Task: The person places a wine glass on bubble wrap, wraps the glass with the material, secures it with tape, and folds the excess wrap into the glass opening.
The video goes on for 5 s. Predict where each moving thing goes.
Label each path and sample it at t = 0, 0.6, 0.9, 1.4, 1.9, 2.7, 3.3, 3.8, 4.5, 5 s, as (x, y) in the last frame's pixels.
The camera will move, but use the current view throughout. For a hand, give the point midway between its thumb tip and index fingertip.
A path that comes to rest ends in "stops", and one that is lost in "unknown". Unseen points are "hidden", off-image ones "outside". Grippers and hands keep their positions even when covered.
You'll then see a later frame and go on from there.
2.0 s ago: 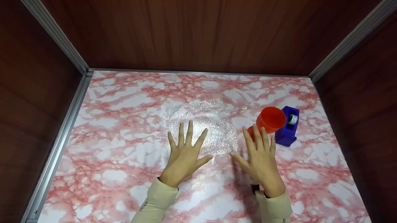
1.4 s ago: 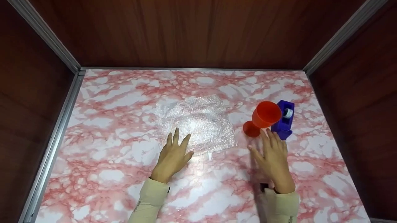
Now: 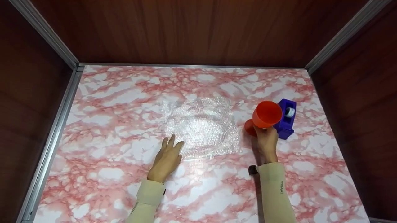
orange plastic wine glass: (264, 118) (272, 122) (270, 122) (249, 119) (210, 127) (191, 134) (191, 134) (191, 133) (194, 133) (195, 134)
clear bubble wrap sheet: (202, 128) (215, 136) (218, 136) stops
left hand: (185, 147) (199, 154) (202, 155) (201, 154) (186, 150) (181, 139) (186, 123) (189, 122) (196, 125) (197, 123)
right hand: (257, 120) (268, 125) (264, 126) (245, 134) (211, 143) (194, 150) (194, 149) (198, 141) (204, 128) (205, 129)

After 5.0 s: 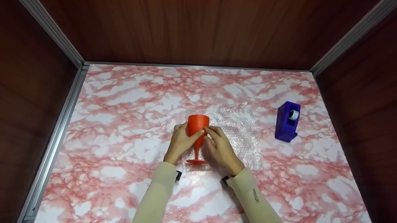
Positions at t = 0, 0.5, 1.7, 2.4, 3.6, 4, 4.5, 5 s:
orange plastic wine glass: (198, 134) (196, 133) (200, 133) (203, 133) stops
left hand: (200, 124) (197, 121) (195, 124) (201, 123) (206, 123) stops

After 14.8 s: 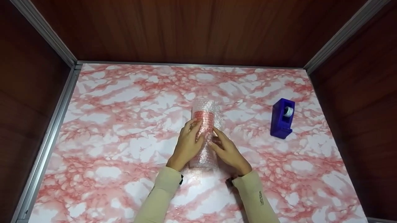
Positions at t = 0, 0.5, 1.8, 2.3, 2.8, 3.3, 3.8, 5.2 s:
left hand: (206, 125) (209, 126) (217, 128) (220, 129) (220, 129) (220, 129) (219, 128) (209, 129)
right hand: (214, 132) (215, 132) (220, 131) (223, 131) (223, 130) (228, 128) (229, 127) (223, 130)

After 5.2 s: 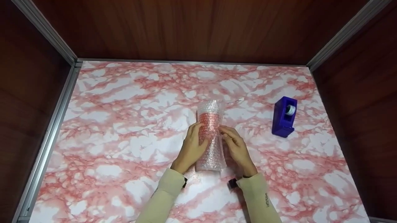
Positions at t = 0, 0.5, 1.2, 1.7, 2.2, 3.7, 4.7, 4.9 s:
left hand: (209, 128) (209, 130) (210, 133) (218, 126) stops
right hand: (224, 129) (222, 133) (219, 135) (219, 135) (219, 136) (293, 121) stops

